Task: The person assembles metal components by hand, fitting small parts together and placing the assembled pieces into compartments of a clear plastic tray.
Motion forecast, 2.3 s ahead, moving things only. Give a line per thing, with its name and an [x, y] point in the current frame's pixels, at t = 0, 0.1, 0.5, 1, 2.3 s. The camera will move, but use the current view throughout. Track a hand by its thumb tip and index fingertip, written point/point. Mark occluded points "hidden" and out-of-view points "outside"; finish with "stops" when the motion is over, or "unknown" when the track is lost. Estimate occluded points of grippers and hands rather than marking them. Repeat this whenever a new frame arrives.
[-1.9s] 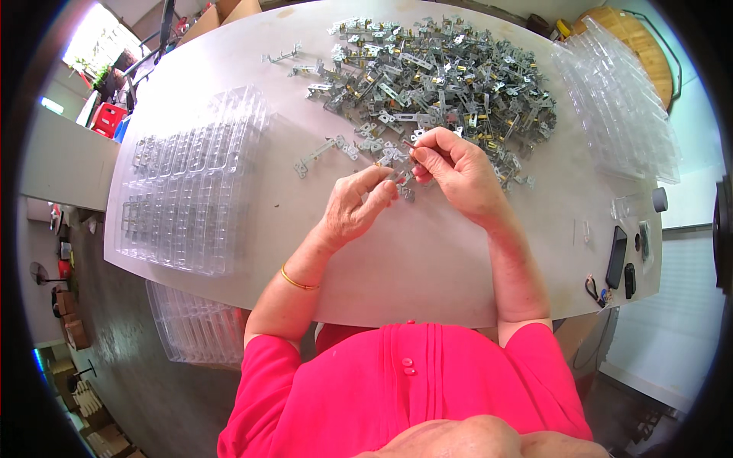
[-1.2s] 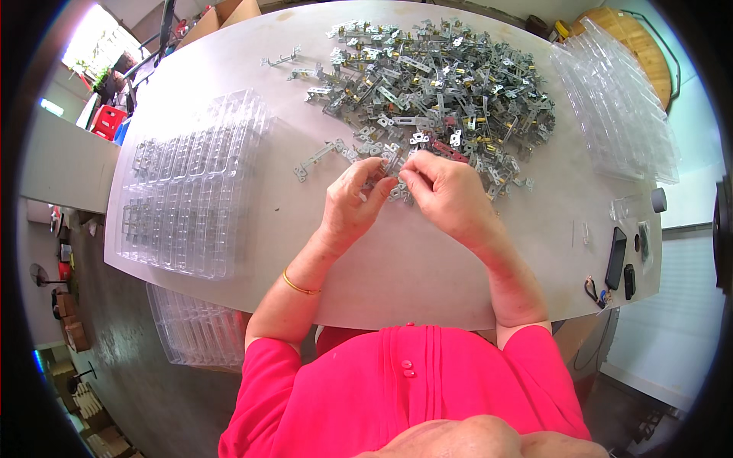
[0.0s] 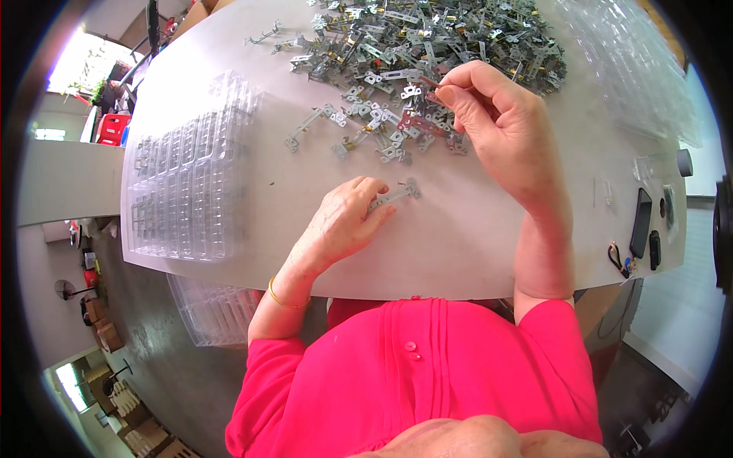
thin dark metal pin tool: [431, 82] [437, 76] [492, 49] [524, 45] [446, 184]
left hand: [390, 211]/[385, 192] [387, 210]/[382, 192] [388, 287]/[419, 280] [472, 313]/[433, 326] [318, 315]/[286, 323]
right hand: [446, 91]/[451, 93] [450, 87]/[454, 90] [497, 60]/[487, 66] [503, 56]/[492, 57] [455, 190]/[457, 178]

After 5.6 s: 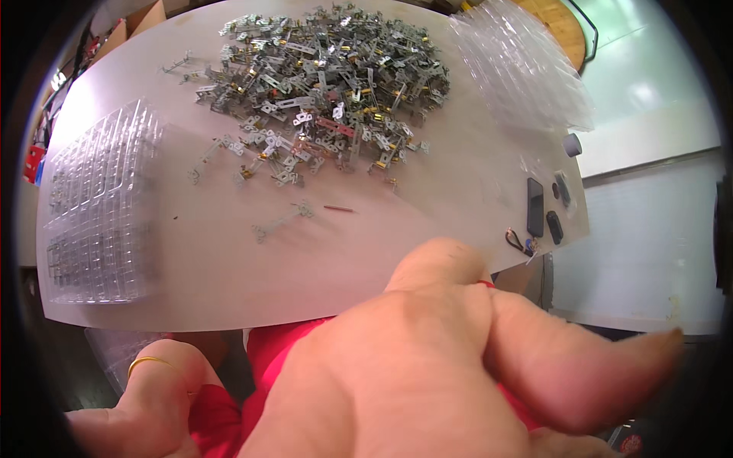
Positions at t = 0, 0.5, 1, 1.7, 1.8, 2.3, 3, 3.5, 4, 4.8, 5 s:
grey metal bracket: [282, 221] [282, 221] [282, 221] [299, 216] [301, 220] [67, 225] [62, 175] [67, 173] [69, 174] hidden hidden
right hand: [462, 316]/[377, 374] [351, 457]/outside [307, 374]/[289, 371] [347, 205]/[352, 199] [350, 205]/[354, 201] [355, 205]/[358, 199] [362, 198]/[356, 191] [359, 200]/[355, 194] [356, 200]/[354, 197] [344, 204]/[348, 198] [341, 207]/[346, 201]

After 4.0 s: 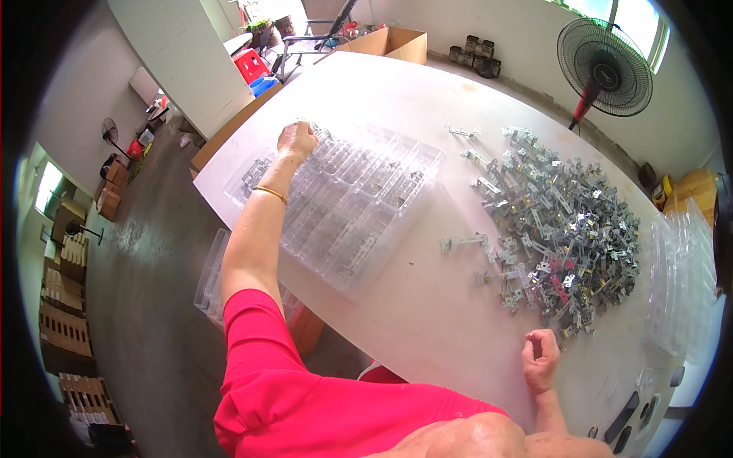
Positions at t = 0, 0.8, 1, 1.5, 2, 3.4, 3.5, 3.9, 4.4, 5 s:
thin dark metal pin tool: hidden [524, 336] [522, 338] [519, 336] [538, 310] [550, 317] [537, 314] [526, 315] stops
grey metal bracket: [464, 242] [464, 242] [464, 242] [467, 226] [522, 298] [514, 306] [513, 301] [512, 303] [511, 307] [512, 330]
left hand: [313, 138]/[310, 136] [453, 285]/[456, 280] [473, 267]/[474, 261] [464, 233]/[460, 227] [519, 295]/[514, 307] [509, 308]/[504, 315] [508, 295]/[504, 309] [507, 294]/[504, 308] [507, 305]/[500, 311] [505, 327]/[499, 324]
right hand: [528, 341]/[530, 338] [521, 339]/[526, 337] [517, 340]/[524, 338] [517, 338]/[523, 336] [529, 318]/[529, 314] [536, 324]/[540, 322] [530, 323]/[531, 321] [518, 322]/[519, 322] stops

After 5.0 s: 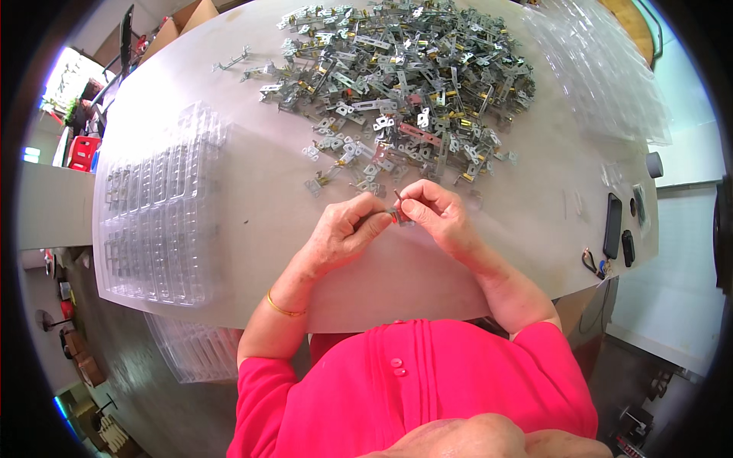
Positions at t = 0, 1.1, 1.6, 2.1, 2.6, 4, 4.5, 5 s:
grey metal bracket: [395, 215] [385, 197] [363, 203] [376, 193] [379, 201] [385, 200] [394, 218] [391, 204]
left hand: [386, 215]/[380, 216] [371, 209]/[385, 179] [359, 185]/[378, 197] [372, 198]/[373, 201] [382, 210]/[377, 206] [379, 207]/[374, 208] [393, 226]/[382, 223] [385, 212]/[381, 203]
right hand: [408, 201]/[397, 196] [424, 189]/[416, 189] [406, 204]/[401, 202] [400, 209]/[400, 205] [395, 212]/[395, 201] [402, 203]/[398, 199] [402, 210]/[395, 206] [406, 203]/[399, 196]

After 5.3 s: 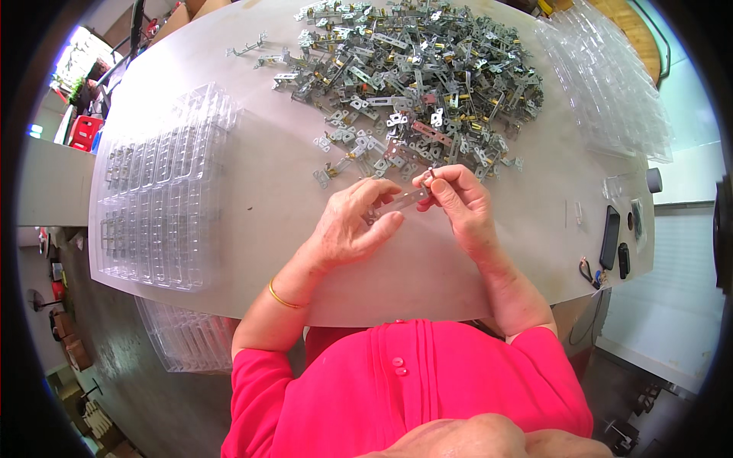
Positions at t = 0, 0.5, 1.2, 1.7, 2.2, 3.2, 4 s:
thin dark metal pin tool: [433, 174] [425, 179] [404, 205] [400, 198] [398, 202] [409, 191] [408, 187]
grey metal bracket: [401, 202] [395, 180] [394, 195] [305, 133] [297, 140] [289, 139] [127, 220]
left hand: [397, 215]/[396, 189] [390, 203]/[395, 169] [396, 216]/[396, 174] [308, 148]/[305, 133] [294, 151]/[290, 148] [291, 151]/[284, 149] [126, 225]/[126, 227]
right hand: [435, 184]/[429, 180] [430, 191]/[429, 185] [411, 208]/[415, 203] [409, 207]/[410, 202] [406, 210]/[406, 208] [415, 199]/[413, 200] [415, 195]/[415, 197]

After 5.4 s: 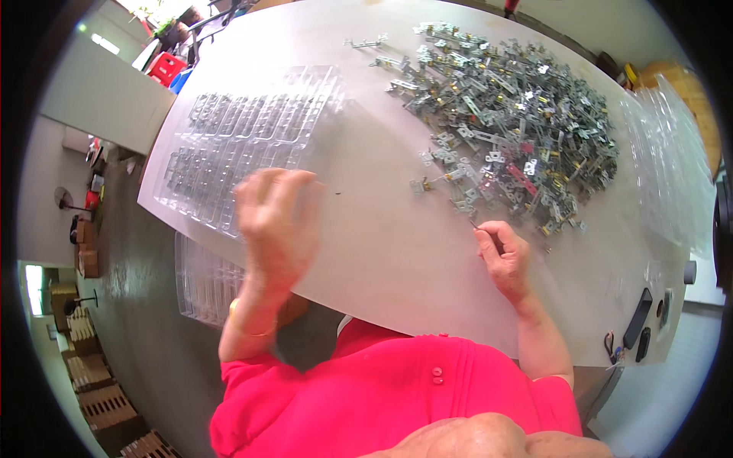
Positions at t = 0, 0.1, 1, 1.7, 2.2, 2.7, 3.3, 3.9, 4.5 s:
thin dark metal pin tool: [475, 227] [477, 231] [469, 230] [492, 223] [489, 220] [492, 231] [507, 224] [492, 220] [491, 219]
grey metal bracket with brass fitting: [434, 181] [434, 181] [441, 171] [466, 205] [465, 211] [481, 218] [489, 235] [463, 212] [480, 226]
left hand: [314, 188]/[307, 180] [384, 205]/[379, 192] [440, 176]/[436, 169] [468, 218]/[466, 193] [463, 221]/[469, 198] [462, 222]/[476, 205] [469, 239]/[486, 224] [462, 223]/[463, 205] [465, 230]/[479, 212]
right hand: [479, 233]/[480, 232] [481, 237]/[482, 236] [474, 241]/[478, 238] [493, 235]/[492, 232] [492, 234]/[490, 231] [491, 235]/[494, 216] [498, 233]/[502, 230] [492, 233]/[492, 230] [495, 231]/[487, 223]

